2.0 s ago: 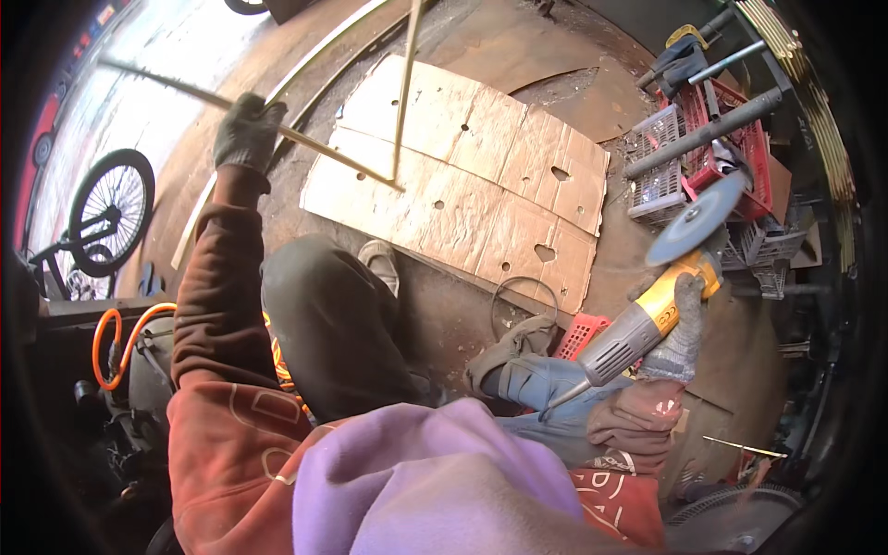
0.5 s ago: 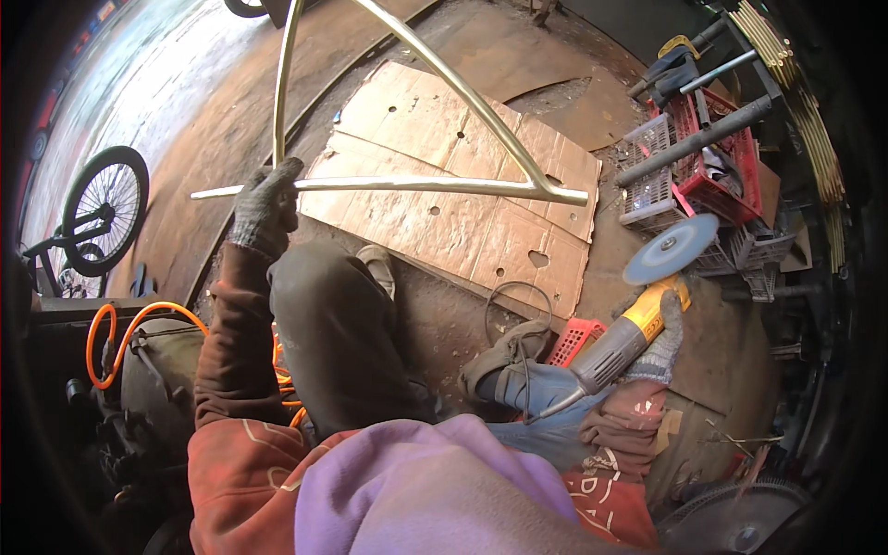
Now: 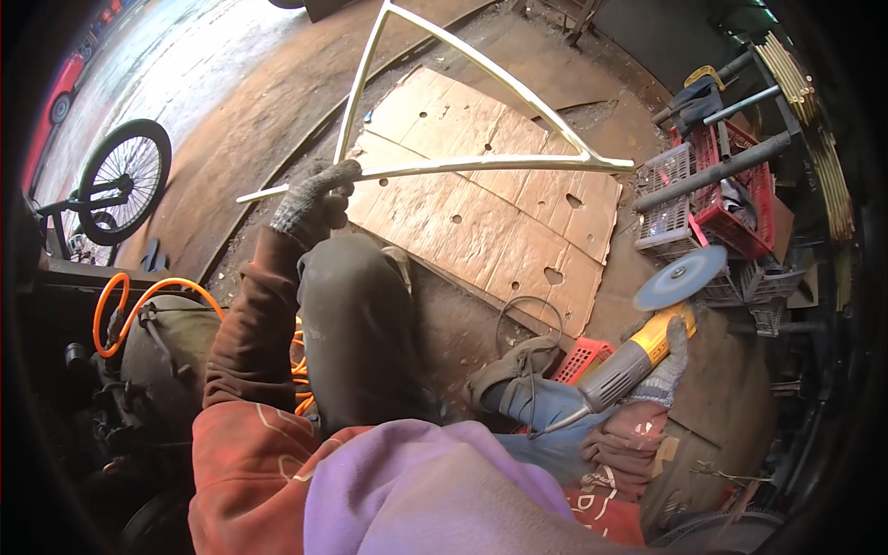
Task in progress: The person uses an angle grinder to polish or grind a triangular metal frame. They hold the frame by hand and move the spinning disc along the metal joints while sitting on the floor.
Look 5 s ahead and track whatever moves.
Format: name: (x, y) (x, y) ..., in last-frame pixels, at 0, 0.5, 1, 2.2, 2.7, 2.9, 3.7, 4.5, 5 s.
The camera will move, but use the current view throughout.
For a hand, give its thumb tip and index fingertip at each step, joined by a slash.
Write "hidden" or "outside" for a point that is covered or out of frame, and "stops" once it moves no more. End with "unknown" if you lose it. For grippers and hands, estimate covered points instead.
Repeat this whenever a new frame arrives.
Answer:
triangular metal tube frame: (451, 164) (450, 177) (447, 197) (435, 213) (433, 212) (431, 212) (411, 213) (377, 216) (379, 215)
yellow and gray angle grinder: (647, 343) (648, 341) (647, 346) (630, 345) (623, 336) (623, 338) (536, 321) (449, 277) (448, 275)
left hand: (348, 168)/(351, 167) (346, 176)/(347, 180) (362, 198)/(363, 186) (357, 216)/(348, 194) (343, 213)/(339, 192) (340, 214)/(334, 191) (355, 212)/(335, 202) (333, 222)/(314, 205) (334, 221)/(314, 204)
right hand: (678, 320)/(657, 316) (677, 319)/(654, 317) (677, 317)/(656, 314) (648, 333)/(647, 302) (648, 320)/(641, 292) (650, 321)/(637, 297) (515, 332)/(546, 283) (433, 297)/(451, 252) (430, 293)/(449, 251)

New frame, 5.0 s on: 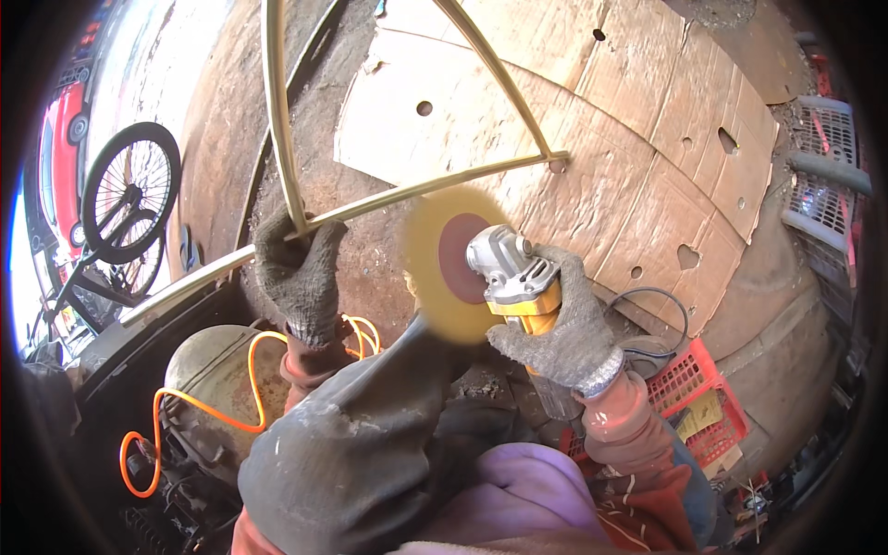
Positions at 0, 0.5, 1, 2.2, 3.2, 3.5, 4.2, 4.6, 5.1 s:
triangular metal tube frame: (411, 190) (408, 192) (409, 189) (406, 186) (402, 184) (404, 183) (393, 188) (402, 177) (396, 176)
yellow and gray angle grinder: (526, 304) (527, 300) (518, 302) (509, 297) (507, 291) (501, 293) (509, 284) (514, 306) (510, 305)
left hand: (334, 222)/(297, 206) (335, 226)/(300, 209) (333, 222)/(300, 206) (331, 216)/(298, 200) (326, 211)/(300, 200) (327, 210)/(301, 198) (326, 212)/(295, 196) (310, 203)/(270, 180) (282, 211)/(244, 168)
right hand: (494, 339)/(532, 252) (494, 335)/(532, 255) (486, 335)/(524, 254) (479, 330)/(517, 252) (476, 323)/(515, 246) (471, 324)/(511, 247) (476, 318)/(516, 240) (484, 335)/(526, 253) (481, 335)/(519, 254)

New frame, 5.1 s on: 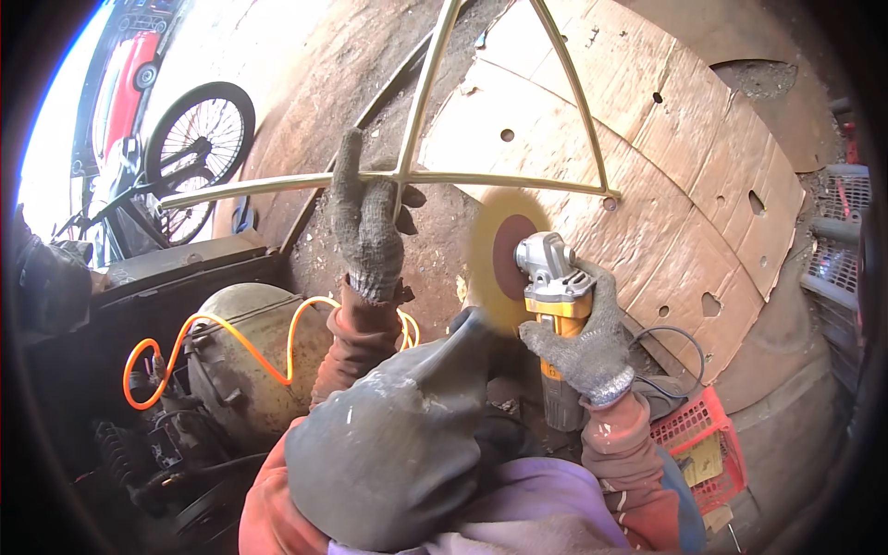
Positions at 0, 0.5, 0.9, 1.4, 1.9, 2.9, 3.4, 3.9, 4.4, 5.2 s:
triangular metal tube frame: (486, 179) (491, 181) (492, 180) (495, 178) (482, 172) hidden hidden (402, 130) (488, 188) (475, 195)
yellow and gray angle grinder: (559, 308) (529, 297) (497, 290) (516, 291) (605, 311) (712, 548) outside (719, 546) outside outside
left hand: (383, 182)/(354, 138) (386, 191)/(364, 141) (390, 209)/(369, 157) (378, 184)/(356, 143) (415, 182)/(370, 125) unknown
right hand: (529, 330)/(572, 266) (494, 324)/(539, 249) (466, 326)/(509, 237) (485, 322)/(527, 246) (575, 323)/(629, 265) outside/(767, 530) unknown

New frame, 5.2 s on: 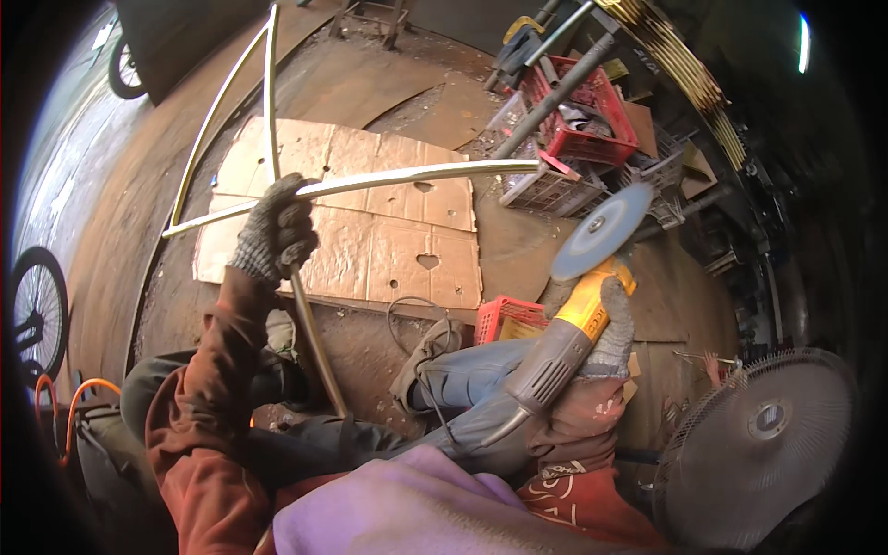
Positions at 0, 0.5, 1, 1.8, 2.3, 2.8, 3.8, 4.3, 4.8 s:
triangular metal tube frame: (226, 214) (205, 200) (191, 214) (230, 220) (236, 227) (221, 211) (204, 207) (210, 178) (212, 172)
left hand: (292, 178)/(308, 184) (265, 162)/(282, 172) (240, 156)/(281, 157) (283, 155)/(301, 209) (297, 170)/(306, 215) (285, 176)/(307, 204) (290, 177)/(318, 197) (282, 174)/(301, 142) (284, 169)/(302, 140)
right hand: (618, 283)/(586, 273) (617, 281)/(587, 269) (617, 281)/(585, 272) (613, 280)/(590, 263) (611, 282)/(586, 270) (620, 274)/(591, 266) (624, 275)/(602, 258) (618, 273)/(593, 260) (614, 272)/(585, 265)

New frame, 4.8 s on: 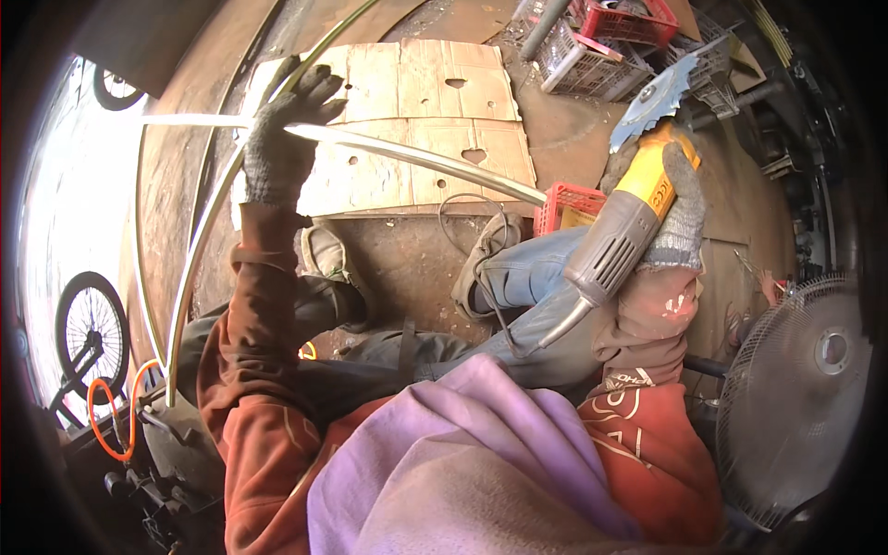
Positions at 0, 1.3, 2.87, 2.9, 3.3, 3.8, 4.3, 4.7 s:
triangular metal tube frame: (215, 121) (205, 200) (195, 149) (195, 152) (144, 40) (146, 12) (263, 130) (271, 40)
yellow and gray angle grinder: (641, 191) (633, 197) (647, 195) (647, 194) (649, 200) (642, 198) (503, 169) (569, 101)
left hand: (288, 91)/(302, 60) (300, 117)/(315, 74) (334, 141)/(349, 120) (332, 140)/(343, 125) (249, 61)/(266, 53) (123, 89)/(145, 92) (241, 185)/(262, 192) (215, 74)/(221, 106)
right hand: (674, 146)/(641, 139) (680, 155)/(642, 144) (685, 157)/(653, 148) (686, 157)/(654, 149) (684, 169)/(663, 155) (654, 159)/(648, 130) (488, 165)/(497, 127) (557, 71)/(563, 55)

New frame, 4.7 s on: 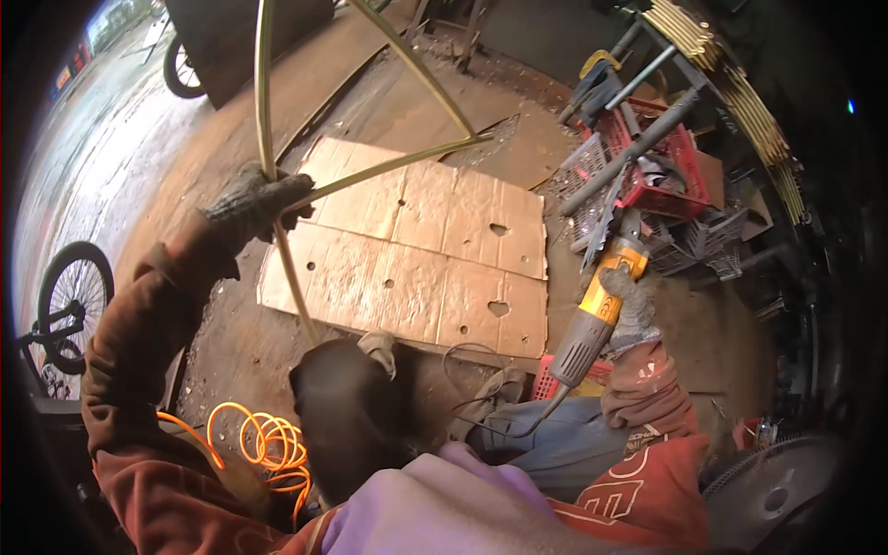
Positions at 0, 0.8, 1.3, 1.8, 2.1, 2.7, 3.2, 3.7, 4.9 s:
triangular metal tube frame: (375, 171) (512, 275) (515, 273) (515, 268) (514, 268) (528, 265) (514, 306) (508, 275) (532, 327)
yellow and gray angle grinder: (601, 302) (624, 300) (631, 303) (639, 308) (638, 307) (643, 311) (631, 309) (627, 315) (633, 319)
left hand: (315, 182)/(309, 211) (423, 252)/(409, 262) (415, 251)/(402, 260) (414, 252)/(400, 263) (415, 256)/(401, 269) (423, 245)/(409, 256) (425, 229)/(409, 241) (407, 215)/(390, 229) (428, 323)/(433, 318)
right hand: (599, 277)/(607, 257) (650, 269)/(673, 265) (655, 266)/(664, 262) (663, 275)/(669, 263) (657, 279)/(675, 262) (669, 277)/(671, 262) (659, 267)/(670, 252) (663, 264)/(657, 257) (670, 273)/(662, 275)

